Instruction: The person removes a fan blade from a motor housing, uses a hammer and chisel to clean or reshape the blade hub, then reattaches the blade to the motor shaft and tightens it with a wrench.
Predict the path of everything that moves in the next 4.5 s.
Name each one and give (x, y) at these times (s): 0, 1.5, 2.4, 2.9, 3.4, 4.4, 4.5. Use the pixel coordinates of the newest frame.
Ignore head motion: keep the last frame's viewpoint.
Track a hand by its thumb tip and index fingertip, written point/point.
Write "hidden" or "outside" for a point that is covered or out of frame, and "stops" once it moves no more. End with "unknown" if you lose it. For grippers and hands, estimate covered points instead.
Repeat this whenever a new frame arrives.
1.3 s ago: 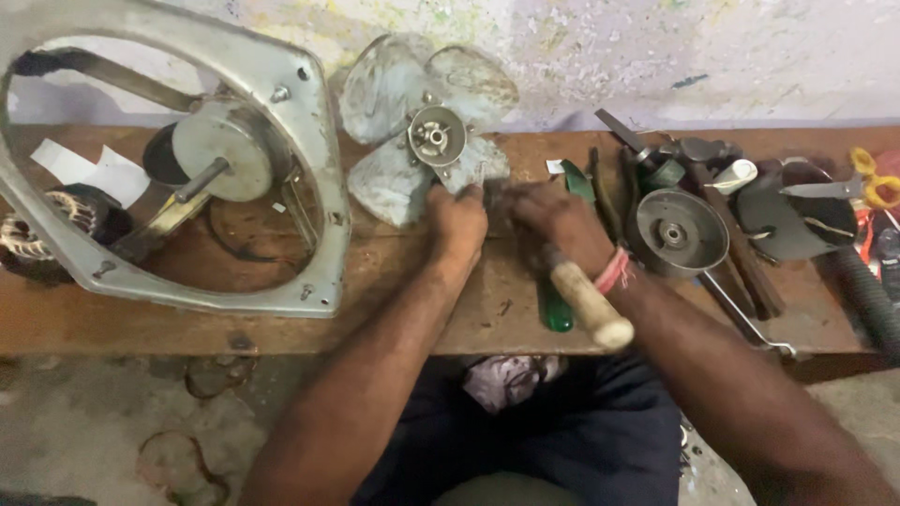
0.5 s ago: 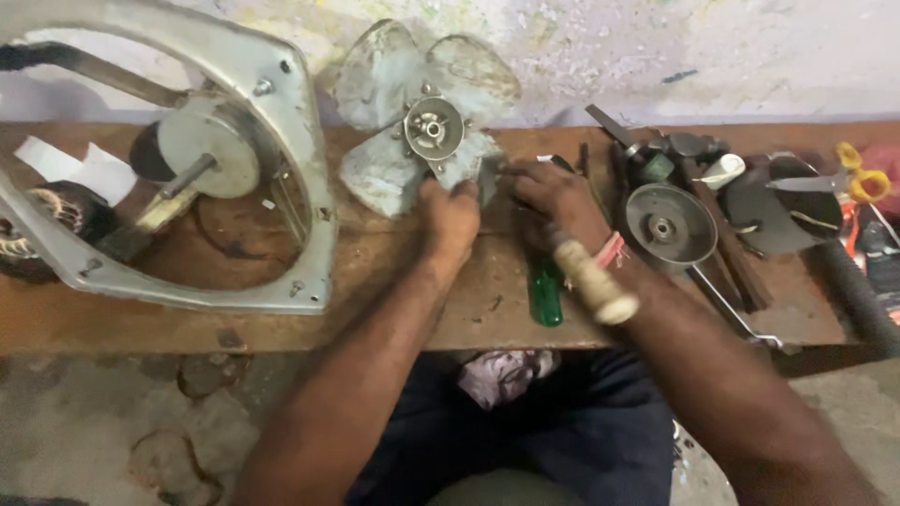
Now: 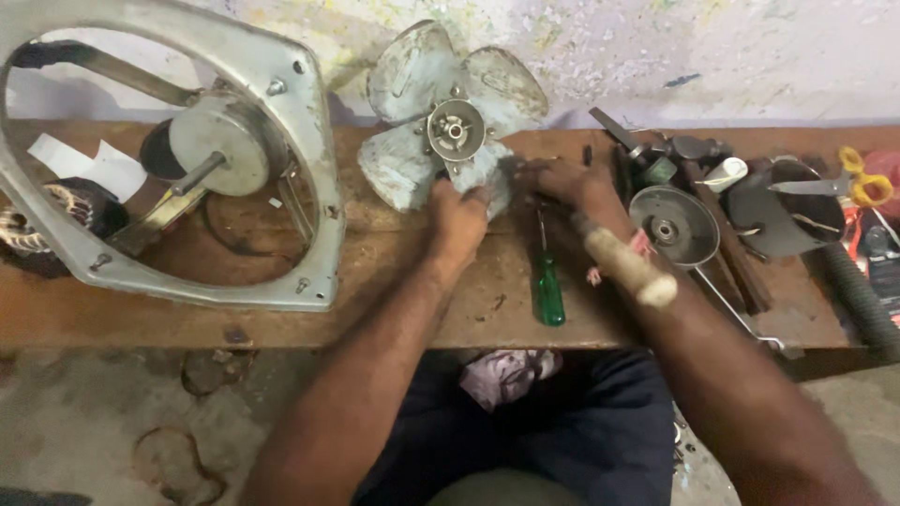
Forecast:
wooden-handled chisel: (582, 228) (580, 235) (586, 236) (572, 263) (556, 262) (576, 242) (569, 221)
right hand: (534, 200)/(519, 178) (529, 206)/(510, 172) (530, 203)/(517, 175) (521, 233)/(510, 208) (522, 226)/(505, 198) (538, 215)/(518, 185) (540, 207)/(517, 178)

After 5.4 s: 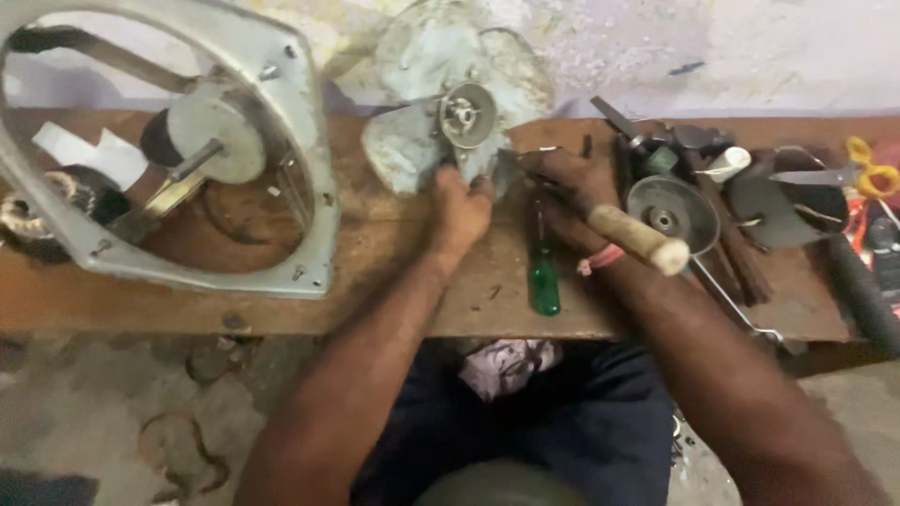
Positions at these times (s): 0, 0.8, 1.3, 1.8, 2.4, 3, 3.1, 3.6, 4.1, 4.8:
grey metal four-blade fan: (465, 115) (471, 117) (458, 118) (437, 135) (437, 135) (441, 136) (445, 139) (454, 141) (457, 139) (464, 140)
wooden-handled chisel: (584, 209) (588, 216) (614, 205) (636, 170) (619, 176) (580, 254) (578, 255) (558, 245) (594, 260) (608, 233)
left hand: (482, 179)/(476, 177) (486, 178)/(483, 173) (480, 177)/(479, 170) (442, 195)/(430, 203) (474, 263)/(475, 258) (459, 158)/(465, 155) (463, 165)/(474, 175) (459, 164)/(468, 184) (455, 153)/(472, 167) (454, 160)/(476, 178)
right hand: (537, 189)/(523, 170) (535, 187)/(526, 170) (557, 163)/(555, 144) (562, 195)/(543, 186) (566, 197)/(542, 194) (507, 244)/(497, 217) (504, 241)/(494, 213) (501, 233)/(491, 212) (512, 241)/(505, 224) (513, 231)/(503, 213)

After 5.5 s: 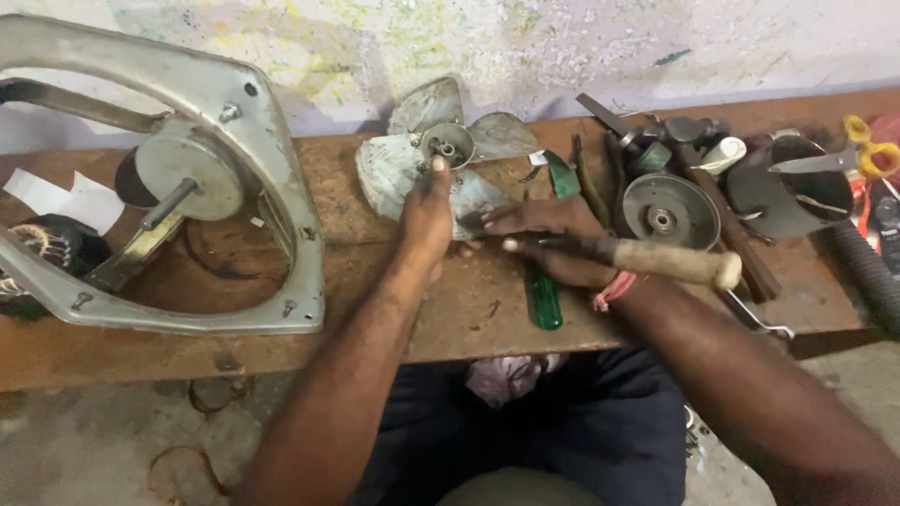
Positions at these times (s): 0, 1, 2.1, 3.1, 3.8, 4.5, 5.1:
wooden-handled chisel: (596, 249) (579, 240) (576, 245) (571, 229) (561, 227) (549, 234) (663, 161)
left hand: (439, 159)/(464, 176) (431, 158)/(463, 180) (429, 154)/(466, 182) (435, 151)/(472, 194) (439, 150)/(473, 192) (436, 152)/(468, 184) (402, 179)/(416, 197)
right hand: (497, 236)/(485, 220) (489, 236)/(478, 217) (489, 234)/(474, 214) (494, 225)/(484, 208) (489, 219)/(478, 203) (481, 225)/(470, 208) (566, 167)/(551, 151)

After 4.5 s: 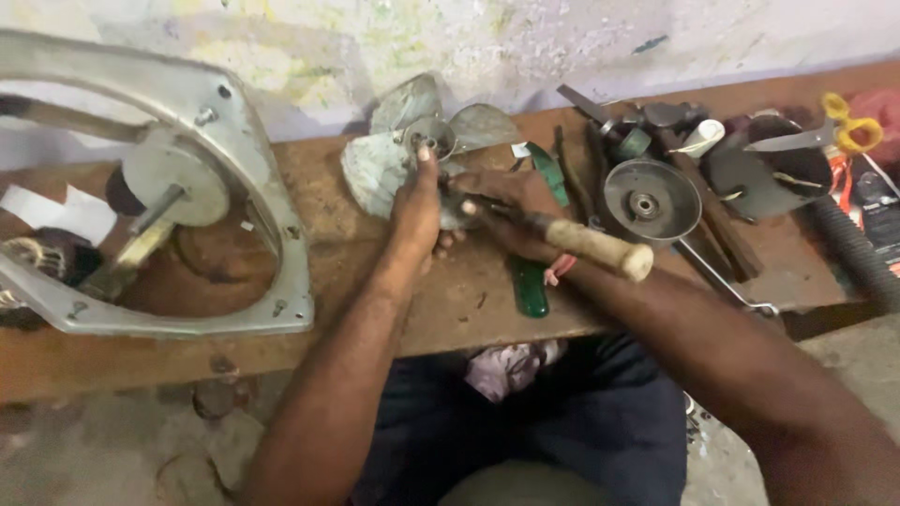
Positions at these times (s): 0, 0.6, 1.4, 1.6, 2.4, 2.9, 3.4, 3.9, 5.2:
grey metal four-blade fan: (429, 142) (423, 143) (423, 143) (423, 143) (430, 144) (427, 146) (415, 142) (396, 138) (427, 136)
wooden-handled chisel: (539, 225) (647, 146) (605, 154) (658, 138) (545, 236) (544, 224) (595, 244) (599, 216) (535, 232)
left hand: (424, 149)/(459, 180) (392, 178)/(408, 196) (493, 231)/(485, 248) (481, 258)/(473, 271) (448, 201)/(465, 190) (449, 202)/(468, 192) (412, 189)/(404, 171) (473, 153)/(474, 158) (448, 194)/(443, 180)
right hand: (471, 220)/(460, 203) (551, 158)/(536, 142) (557, 182)/(536, 183) (568, 159)/(558, 148) (483, 223)/(472, 208) (487, 216)/(474, 194) (518, 203)/(509, 186) (531, 167)/(530, 148) (497, 226)/(477, 199)

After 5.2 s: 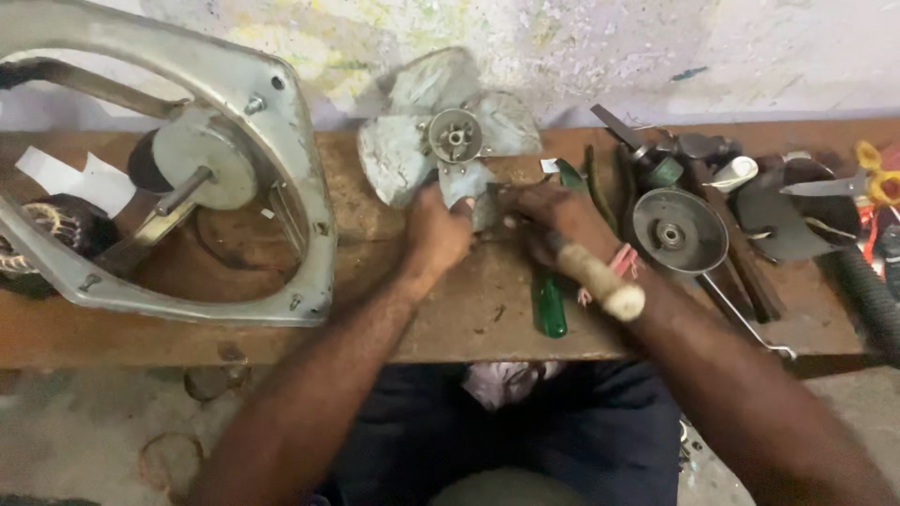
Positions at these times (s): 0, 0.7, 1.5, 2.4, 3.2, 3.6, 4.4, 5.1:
grey metal four-blade fan: (454, 138) (467, 133) (448, 133) (482, 108) (458, 111) (438, 126) (443, 128) (459, 130)
wooden-handled chisel: (554, 246) (570, 257) (646, 229) (567, 276) (574, 269) (595, 250) (511, 270) (506, 269)
left hand: (468, 198)/(464, 183) (476, 198)/(470, 182) (490, 192)/(493, 188) (483, 187)/(484, 178) (487, 184)/(491, 180) (464, 189)/(469, 184) (394, 153)/(448, 154) (396, 155)/(448, 154)
right hand: (516, 236)/(499, 206) (520, 247)/(508, 220) (559, 195)/(553, 173) (527, 260)/(506, 209) (522, 226)/(511, 199) (517, 218)/(517, 194) (456, 242)/(435, 214) (466, 238)/(436, 215)

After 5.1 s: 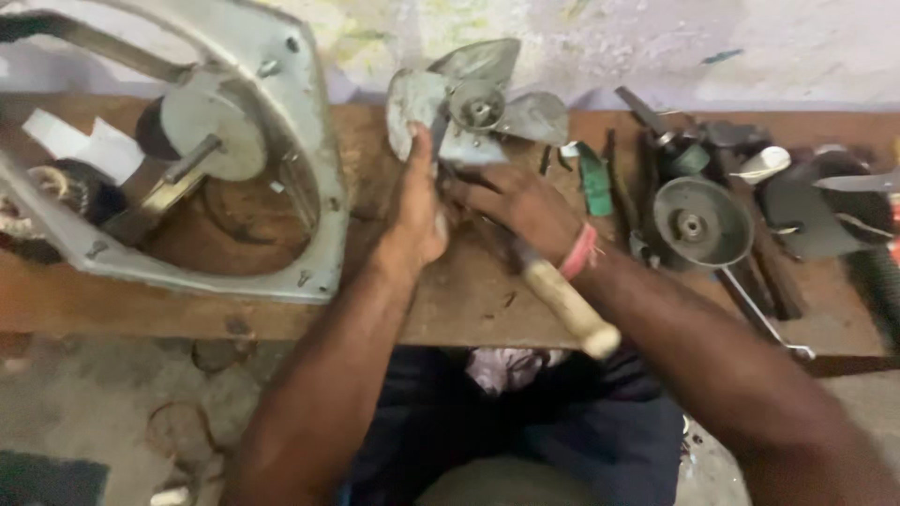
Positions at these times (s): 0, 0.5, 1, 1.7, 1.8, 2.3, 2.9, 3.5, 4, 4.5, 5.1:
grey metal four-blade fan: (477, 108) (474, 112) (476, 110) (468, 110) (469, 113) (464, 108) (443, 120) (457, 129) (457, 128) (455, 114) (452, 110)
wooden-handled chisel: (520, 254) (533, 286) (522, 251) (529, 237) (545, 273) (527, 237) (583, 248) (549, 256) (537, 258) (501, 252) (627, 153)
left hand: (411, 131)/(464, 134) (417, 130)/(474, 138) (422, 132)/(483, 147) (439, 145)/(480, 154) (441, 138)/(477, 150) (433, 134)/(481, 158) (421, 123)/(451, 137) (422, 119)/(472, 138) (435, 121)/(478, 153) (432, 119)/(476, 142) (476, 191)/(475, 190)
right hand: (480, 221)/(451, 196) (480, 229)/(452, 202) (485, 225)/(464, 196) (490, 214)/(465, 180) (492, 212)/(464, 189) (489, 208)/(463, 176) (507, 233)/(481, 212) (489, 217)/(464, 196) (487, 217)/(462, 192) (469, 214)/(453, 184) (546, 182)/(520, 164)

